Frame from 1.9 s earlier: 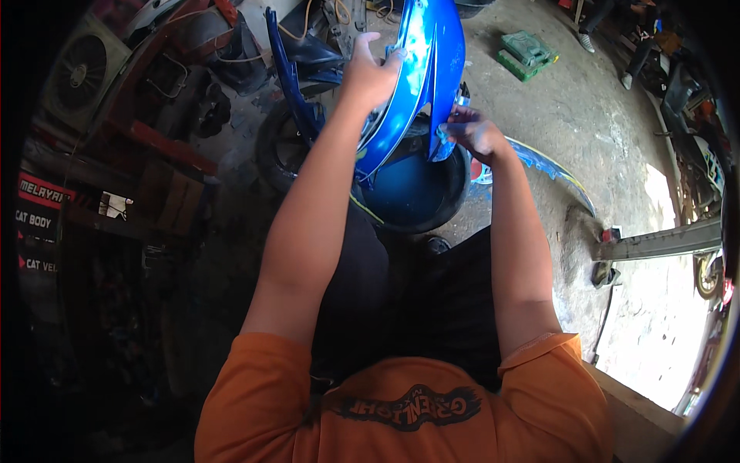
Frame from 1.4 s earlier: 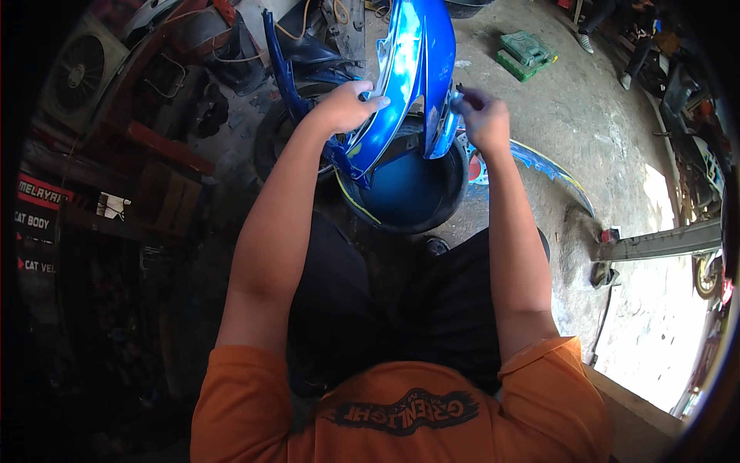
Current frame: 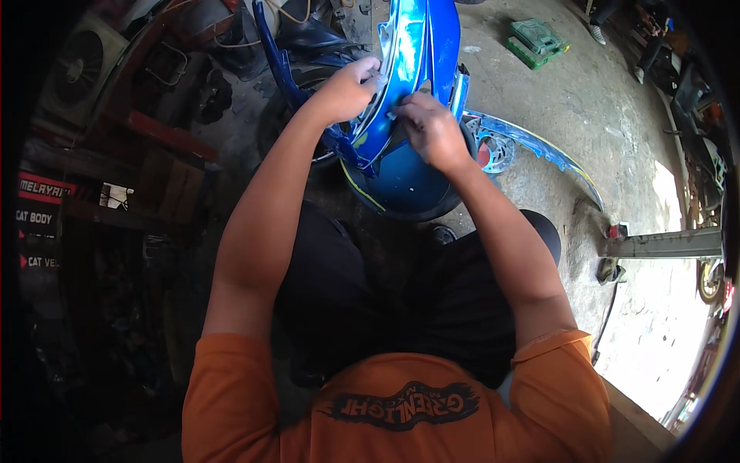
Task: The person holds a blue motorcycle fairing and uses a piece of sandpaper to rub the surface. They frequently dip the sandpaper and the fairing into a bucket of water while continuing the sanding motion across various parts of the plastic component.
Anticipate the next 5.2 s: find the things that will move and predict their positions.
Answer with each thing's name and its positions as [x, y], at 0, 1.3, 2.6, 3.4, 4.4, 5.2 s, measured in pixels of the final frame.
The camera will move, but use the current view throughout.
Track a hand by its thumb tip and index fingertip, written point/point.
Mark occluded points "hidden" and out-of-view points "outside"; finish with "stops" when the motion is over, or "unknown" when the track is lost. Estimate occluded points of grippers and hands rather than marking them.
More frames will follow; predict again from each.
blue motorcycle fairing: [409, 60] [411, 58] [418, 57] [405, 64] [375, 65] [371, 67]
small sandpaper scrap: [395, 113] [413, 92] [414, 67] [441, 98] [446, 141] hidden
left hand: [383, 80]/[379, 81] [391, 90]/[394, 85] [398, 58]/[405, 64] [380, 112]/[361, 96] [363, 99]/[335, 78] [349, 119]/[335, 88]
right hand: [406, 119]/[397, 112] [415, 91]/[418, 92] [429, 79]/[423, 64] [443, 97]/[444, 89] [450, 135]/[447, 125] [489, 147]/[487, 143]

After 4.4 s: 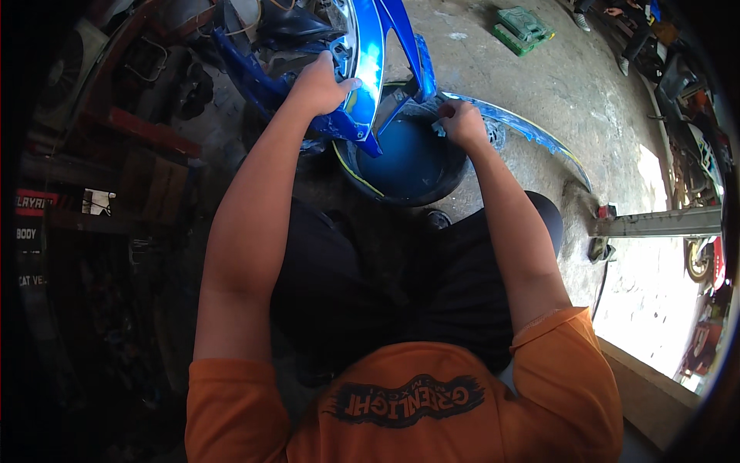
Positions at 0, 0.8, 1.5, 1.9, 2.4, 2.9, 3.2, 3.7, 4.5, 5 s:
blue motorcycle fairing: [370, 49] [366, 51] [361, 44] [368, 40] [366, 40] [378, 38] [392, 44] [410, 56] [397, 63] [393, 55]
round blue and red sanding disc: [478, 138] [478, 138] [478, 138] [473, 136] [467, 134] [476, 39] [440, 18] [423, 29] outside [420, 25]
left hand: [358, 83]/[328, 62] [344, 104]/[328, 73] [359, 93]/[327, 79] [368, 82]/[329, 72] [365, 90]/[328, 76] [375, 82]/[332, 61] [383, 112]/[360, 70] [394, 128]/[375, 109] [394, 100]/[360, 64] [385, 107]/[359, 51]
right hand: [444, 119]/[440, 109] [479, 131]/[477, 127] [470, 128]/[474, 124] [470, 129]/[470, 126] [453, 129]/[463, 121] [462, 42]/[470, 37] [425, 55]/[418, 37] [423, 77]/[421, 54] [466, 56]/[452, 33] [423, 81]/[416, 54]

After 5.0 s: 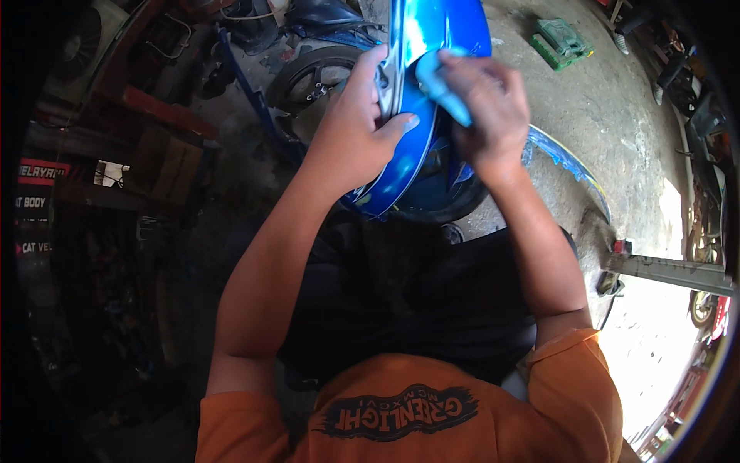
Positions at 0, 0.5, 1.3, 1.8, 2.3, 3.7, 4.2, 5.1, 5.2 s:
blue motorcycle fairing: [421, 64] [418, 77] [439, 77] [447, 72] [446, 80] [458, 70] [440, 62] [481, 69] [482, 71]
round blue and red sanding disc: [443, 87] [458, 77] [515, 65] [428, 94] [468, 94] [470, 105] [440, 99] [472, 138] [469, 139]
left hand: [406, 122]/[384, 55] [407, 115]/[379, 50] [411, 102]/[408, 68] [409, 98]/[412, 83] [399, 102]/[414, 95] [411, 113]/[423, 102] [388, 107]/[397, 98] [435, 79]/[446, 79] [433, 87]/[445, 88]
right hand: [451, 98]/[446, 69] [460, 91]/[446, 60] [512, 64]/[516, 48] [446, 124]/[428, 80] [459, 121]/[462, 81] [465, 126]/[459, 84] [434, 125]/[427, 92] [477, 110]/[475, 116] [472, 111]/[474, 117]

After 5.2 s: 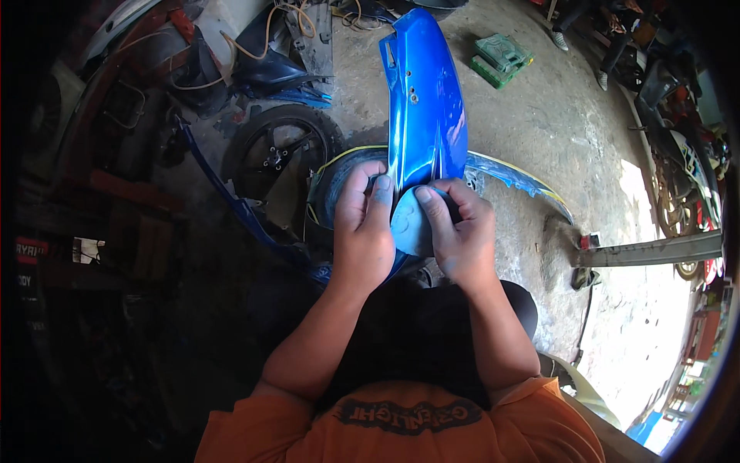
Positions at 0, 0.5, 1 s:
blue motorcycle fairing: [424, 150] [447, 167] [437, 168]
round blue and red sanding disc: [419, 220] [456, 231] [440, 235]
left hand: [381, 177]/[392, 172] [401, 208]/[410, 206] [392, 214]/[404, 200]
right hand: [419, 191]/[422, 193] [446, 194]/[450, 208] [431, 202]/[436, 213]

